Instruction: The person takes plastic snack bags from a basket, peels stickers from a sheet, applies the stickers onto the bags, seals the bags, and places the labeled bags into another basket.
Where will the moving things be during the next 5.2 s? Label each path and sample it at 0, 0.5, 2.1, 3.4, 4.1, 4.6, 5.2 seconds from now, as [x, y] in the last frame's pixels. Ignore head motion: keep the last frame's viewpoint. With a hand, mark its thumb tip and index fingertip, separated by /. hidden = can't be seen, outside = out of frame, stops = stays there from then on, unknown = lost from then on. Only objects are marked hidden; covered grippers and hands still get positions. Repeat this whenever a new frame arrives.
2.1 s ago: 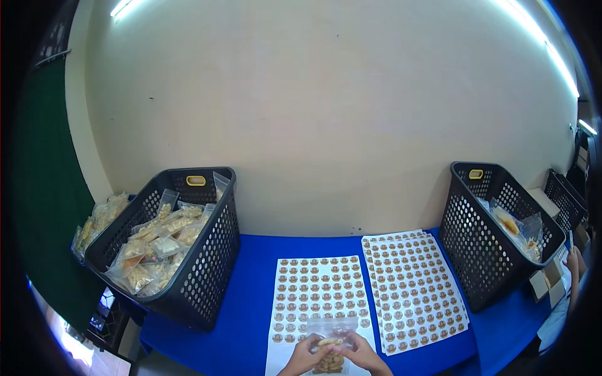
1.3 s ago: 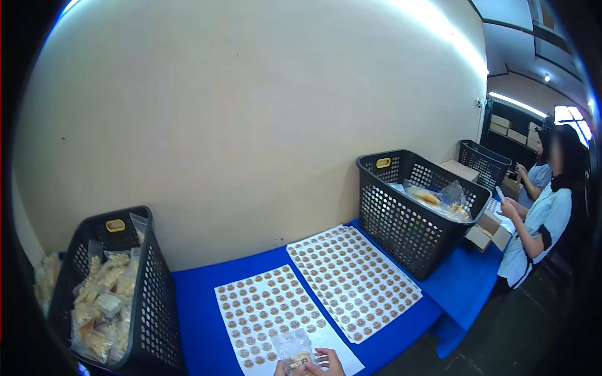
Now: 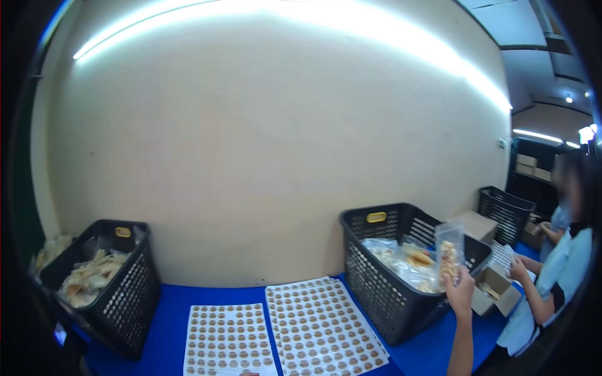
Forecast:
clear bag of small yellow snacks: [450, 256] [425, 276] hidden hidden hidden hidden hidden
clear bag of white oval snacks: hidden hidden hidden [161, 350] [141, 346] [149, 353] [161, 355]
round brown sticker: hidden hidden hidden hidden [229, 361] [230, 362] [239, 354]
left hand: outside/[257, 374] [201, 374]/[200, 370] unknown
right hand: [448, 276]/[457, 268] [392, 320]/[399, 309] unknown

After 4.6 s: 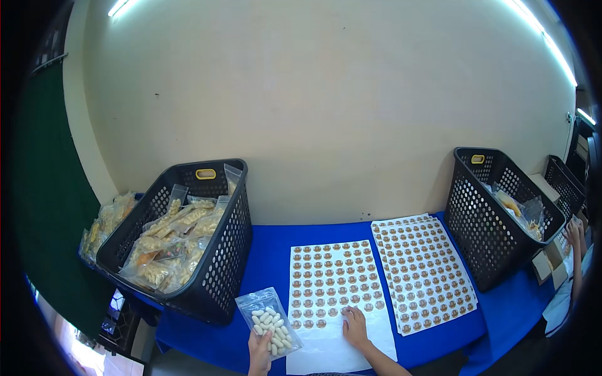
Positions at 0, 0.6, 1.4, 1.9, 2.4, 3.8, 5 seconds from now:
clear bag of white oval snacks: [269, 324] [280, 321] [299, 315] [308, 298] [317, 295] [382, 327] outside
round brown sticker: [345, 311] [355, 301] [340, 319] [348, 269] [323, 298] [380, 329] outside
left hand: [270, 333]/[265, 321] [280, 332]/[275, 320] [298, 325]/[291, 313] [306, 310]/[303, 298] [310, 305]/[310, 293] [376, 330]/[361, 319] outside
right hand: [346, 322]/[346, 313] [351, 316]/[353, 309] [342, 324]/[341, 317] [359, 265]/[349, 261] [327, 296]/[327, 290] [391, 327]/[398, 339] outside

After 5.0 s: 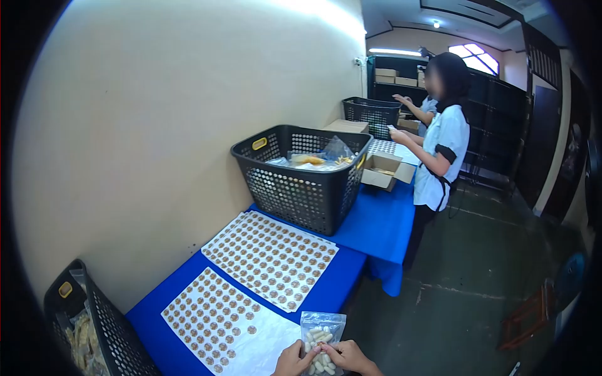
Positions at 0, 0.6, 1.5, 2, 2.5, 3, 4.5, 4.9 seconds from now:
clear bag of white oval snacks: [322, 345] [414, 316] [404, 249] [384, 227] [369, 219] [366, 219] [368, 256] [366, 253]
round brown sticker: [320, 347] hidden hidden hidden hidden [370, 220] hidden hidden
left hand: [315, 349]/[306, 349] [408, 323]/[401, 326] [405, 257]/[399, 255] [382, 238]/[376, 237] [369, 224]/[363, 228] [374, 223]/[362, 226] [361, 257]/[357, 264] [354, 258]/[354, 262]
right hand: [324, 348]/[327, 351] [422, 317]/[422, 317] [409, 250]/[405, 250] [391, 225]/[387, 223] [381, 218]/[373, 216] [369, 214]/[361, 217] [372, 249]/[370, 249] [373, 243]/[371, 245]

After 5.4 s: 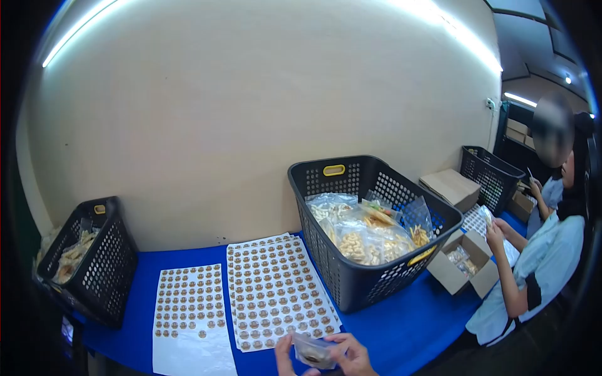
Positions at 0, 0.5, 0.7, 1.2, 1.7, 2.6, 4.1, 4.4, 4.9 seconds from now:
clear bag of white oval snacks: [315, 352] [344, 346] [343, 343] [345, 341] [421, 304] hidden hidden hidden hidden
left hand: [315, 367]/[285, 338] [327, 341]/[330, 338] [332, 337]/[332, 339] [344, 355]/[338, 348] [292, 353]/[284, 342] [224, 353]/[221, 346] unknown
right hand: [333, 355]/[331, 355] [345, 339]/[339, 325] [345, 338]/[341, 334] [352, 336]/[350, 330] [427, 317]/[442, 295] [391, 271]/[410, 253] [197, 341]/[196, 329] [201, 335]/[202, 335] [202, 330]/[202, 329]

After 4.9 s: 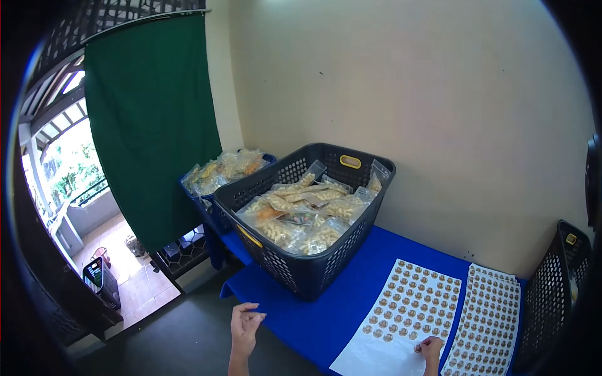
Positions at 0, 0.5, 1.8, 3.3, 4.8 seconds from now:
clear bag of curly yellow snacks: hidden hidden [268, 238] [425, 322] [435, 329]
round brown sticker: [420, 347] [418, 348] [420, 348] [431, 331] hidden
left hand: [259, 317]/[253, 307] [245, 232]/[243, 229] [245, 231]/[239, 216] [422, 321]/[420, 307] [433, 336]/[430, 322]
right hand: [422, 345]/[423, 344] [420, 348]/[425, 345] [416, 347]/[422, 349] [436, 331]/[437, 329] [435, 332]/[440, 340]

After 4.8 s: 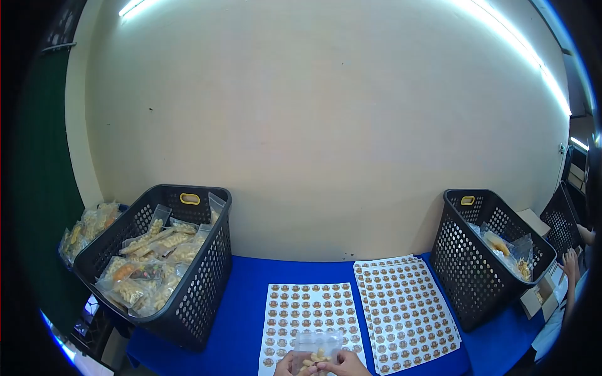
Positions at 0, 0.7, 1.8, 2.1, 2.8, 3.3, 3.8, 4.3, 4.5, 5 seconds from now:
clear bag of curly yellow snacks: [317, 358] [312, 369] [312, 367] [309, 372] outside outside outside outside outside outside
left hand: [316, 368]/[307, 353] [306, 363]/[308, 355] outside [296, 368]/[289, 372] [302, 366]/[300, 371] [304, 372]/[307, 374] outside outside outside outside
right hand: [318, 362]/[333, 364] outside [311, 372]/[308, 367] outside/[305, 373] outside/[302, 363] [315, 375]/[315, 373] outside outside outside outside

